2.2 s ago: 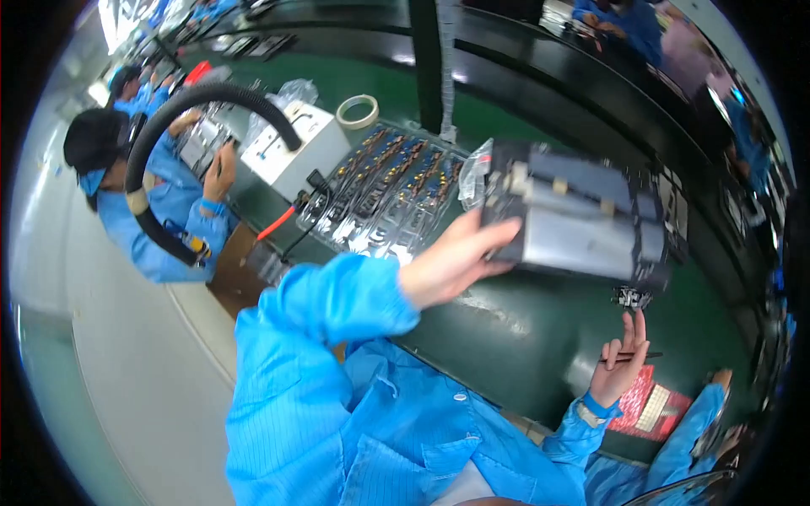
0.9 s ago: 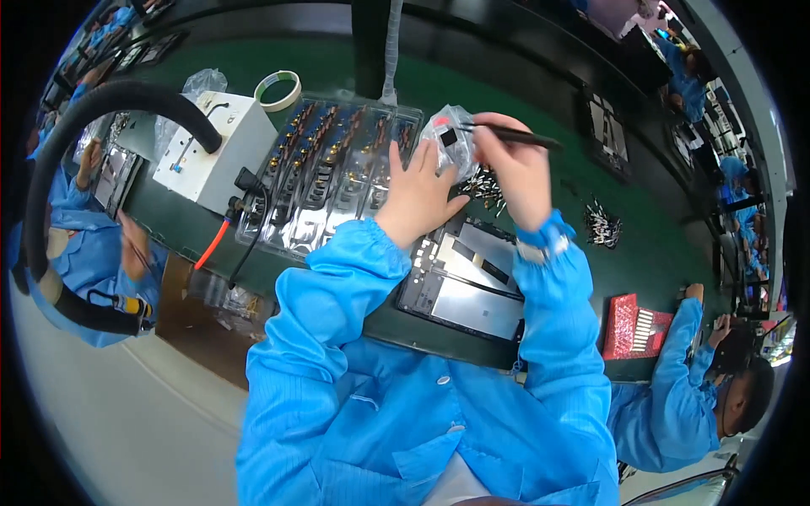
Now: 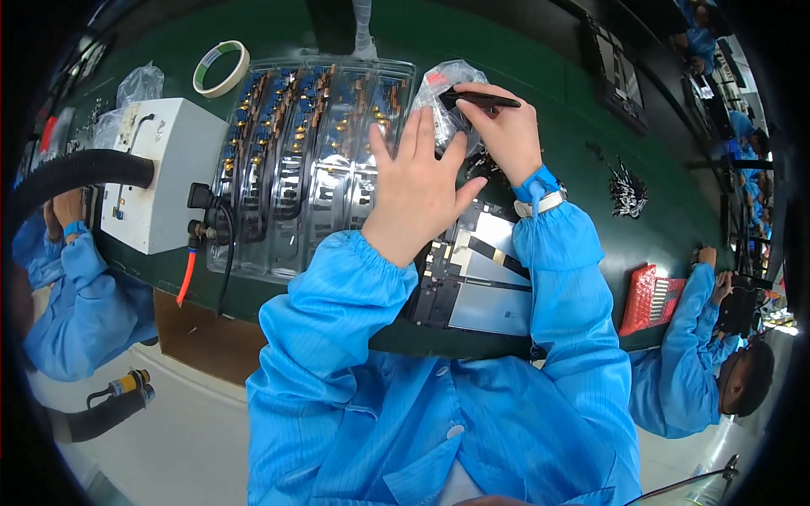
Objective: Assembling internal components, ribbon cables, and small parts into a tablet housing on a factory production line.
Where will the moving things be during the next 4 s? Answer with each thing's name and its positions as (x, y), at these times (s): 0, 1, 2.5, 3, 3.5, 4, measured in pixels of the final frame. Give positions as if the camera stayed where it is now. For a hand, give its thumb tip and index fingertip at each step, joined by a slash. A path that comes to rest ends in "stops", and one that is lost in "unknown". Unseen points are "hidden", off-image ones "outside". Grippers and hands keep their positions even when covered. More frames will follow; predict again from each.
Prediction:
black tweezers: (483, 99) (556, 308) (183, 336) (212, 335) (625, 264) (568, 245)
tiny black ring: hidden (475, 321) hidden hidden (581, 239) (521, 229)
left hand: (472, 179)/(461, 133) (451, 252)/(519, 209) (178, 316)/(176, 292) (180, 326)/(176, 308) (504, 225)/(514, 184) (505, 238)/(524, 212)
right hand: (463, 105)/(460, 91) (530, 320)/(520, 288) (187, 358)/(183, 349) (194, 363)/(189, 351) (602, 261)/(605, 241) (544, 246)/(542, 229)

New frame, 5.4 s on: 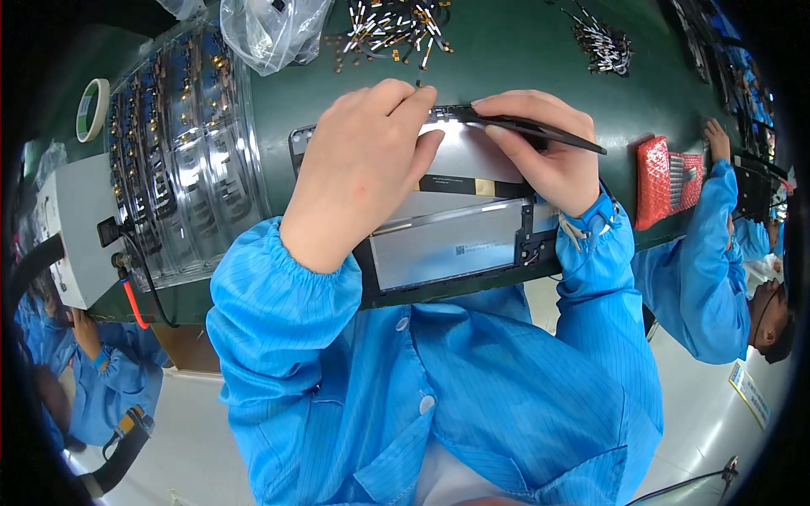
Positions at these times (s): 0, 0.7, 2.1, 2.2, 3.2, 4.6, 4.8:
black tweezers: (532, 128) (623, 171) (498, 332) (508, 300) (459, 358) (444, 334) (466, 322)
ribbon cable with small circuit board: hidden hidden (415, 325) (439, 312) (438, 287) (390, 307) (394, 293)
left hand: (427, 135)/(429, 93) (148, 178)/(141, 162) (395, 398)/(413, 402) (426, 381)/(439, 377) (411, 322)/(420, 316) (171, 373)/(165, 371) (187, 353)/(182, 352)
right hand: (494, 129)/(482, 107) (588, 169)/(572, 140) (443, 357)/(401, 337) (435, 324)/(397, 305) (438, 327)/(424, 308) (412, 323)/(386, 311) (420, 319)/(393, 308)

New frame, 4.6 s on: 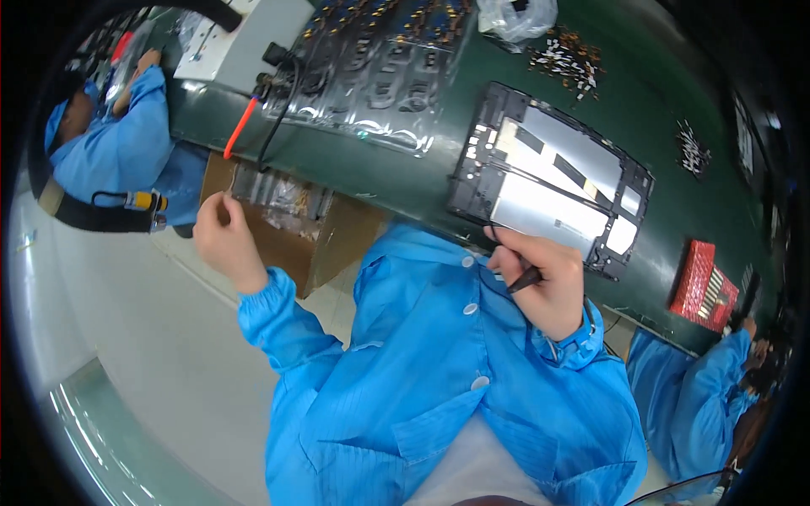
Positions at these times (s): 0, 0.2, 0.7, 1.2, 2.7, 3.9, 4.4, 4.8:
black tweezers: (523, 278) (548, 271) (537, 269) (573, 266) (694, 293) (674, 191) (678, 216) (655, 217)
ribbon cable with small circuit board: (494, 234) (505, 221) (494, 223) (510, 218) (662, 256) hidden (650, 180) (639, 180)
left hand: (221, 201)/(216, 196) (234, 211)/(228, 209) (461, 190)/(463, 162) (501, 212)/(497, 188) (356, 142)/(367, 120) (560, 149)/(618, 130) (545, 143)/(585, 144) (535, 146)/(575, 144)
right hand: (500, 260)/(491, 233) (510, 256)/(499, 232) (498, 261)/(487, 231) (512, 227)/(520, 204) (678, 237)/(681, 229) (666, 186)/(670, 165) (647, 192)/(656, 179) (639, 198)/(647, 185)

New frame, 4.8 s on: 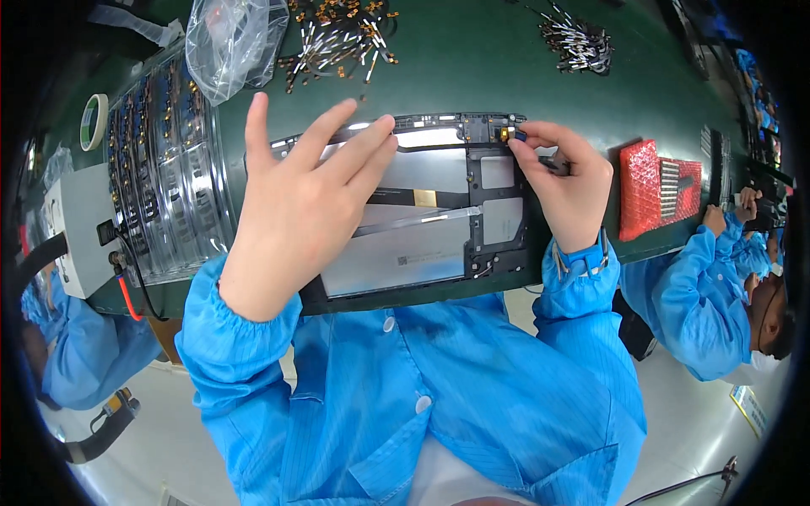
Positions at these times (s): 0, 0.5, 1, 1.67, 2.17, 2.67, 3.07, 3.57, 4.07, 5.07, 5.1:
open tablet housing: (395, 211) (395, 211) (395, 211) (387, 210) (391, 233) (578, 280) (456, 251) (391, 210) (385, 208) outside outside
black tweezers: (551, 162) (538, 160) (592, 150) (423, 173) (407, 166) (420, 156) (431, 146) (446, 134) (517, 182) hidden hidden
ribbon cable with small circuit board: (504, 133) (500, 133) (500, 131) hidden hidden hidden hidden hidden (475, 132) hidden hidden
left hand: (338, 181)/(385, 144) (363, 183)/(396, 160) (381, 179)/(381, 183) (382, 316)/(408, 284) (375, 303)/(388, 266) (484, 319)/(587, 319) (477, 297)/(562, 299) (409, 270)/(421, 248) (325, 328)/(295, 287) (435, 198)/(475, 186) (430, 197)/(466, 184)
right hand: (519, 147)/(524, 125) (516, 155)/(521, 129) (548, 126)/(555, 106) (447, 150)/(407, 119) (439, 168)/(407, 135) (666, 221)/(725, 190) (528, 187)/(510, 94) (469, 136)/(425, 91) (519, 169)/(513, 114) outside outside

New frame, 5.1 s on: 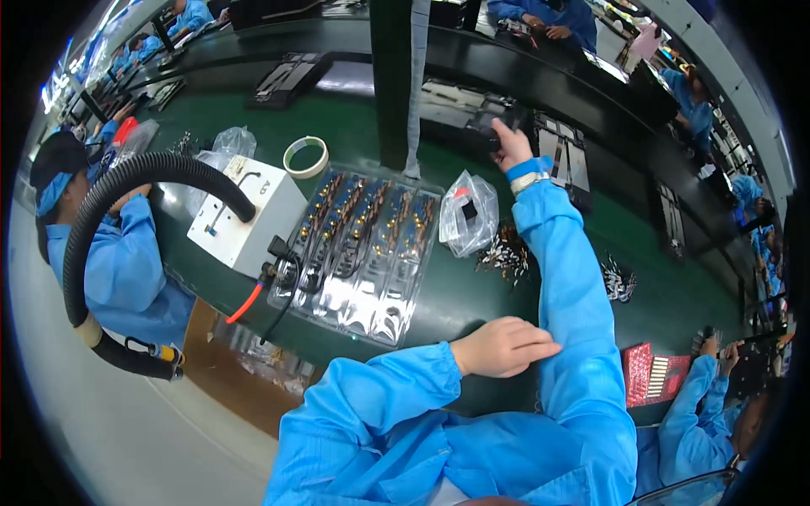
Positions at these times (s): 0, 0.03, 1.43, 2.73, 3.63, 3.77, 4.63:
open tablet housing: (466, 111) (440, 119) (316, 122) stops
open tablet housing: (561, 157) (561, 157) (504, 130) (476, 351) stops
black tweezers: hidden hidden hidden (614, 376) (480, 215) stops
left hand: (518, 354)/(546, 346) (516, 353)/(542, 345) (514, 140)/(507, 147) (454, 349)/(444, 296) (468, 274)/(456, 242) unknown
right hand: (474, 125)/(477, 132) (460, 123)/(464, 133) (573, 338)/(568, 335) (602, 357)/(593, 340) (462, 223)/(460, 212) (462, 223)/(459, 213) (461, 216)/(459, 208)

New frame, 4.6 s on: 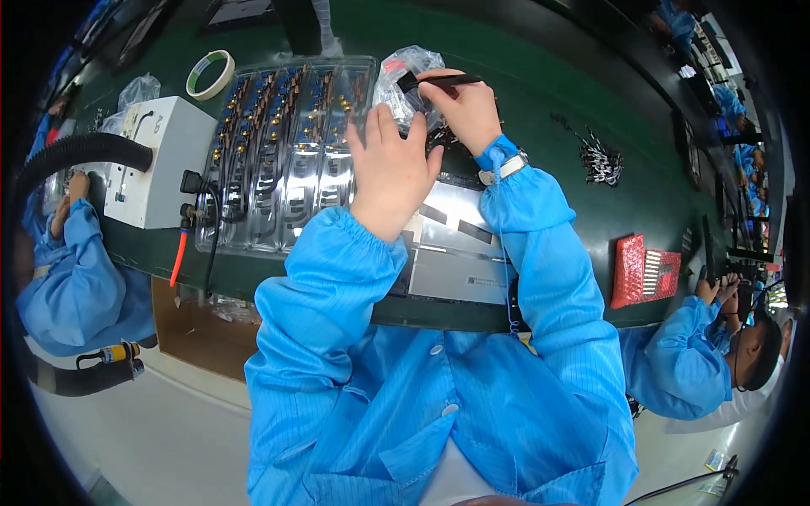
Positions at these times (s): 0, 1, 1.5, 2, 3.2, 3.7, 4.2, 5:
black tweezers: (445, 80) (524, 294) (477, 363) (196, 344) (542, 199) (530, 207) (540, 207) (599, 215)
tiny black ring: hidden (424, 265) (391, 336) hidden (490, 187) (485, 193) (483, 192) hidden
left hand: (432, 148)/(416, 115) (387, 188)/(455, 146) (341, 258)/(404, 200) (166, 321)/(149, 301) (472, 199)/(478, 183) (466, 208)/(482, 186) (465, 213)/(481, 180) (439, 260)/(460, 210)
right hand: (425, 87)/(422, 79) (478, 298)/(471, 278) (436, 360)/(420, 348) (187, 351)/(182, 337) (517, 200)/(514, 186) (506, 207)/(504, 192) (514, 207)/(511, 193) (574, 212)/(565, 207)

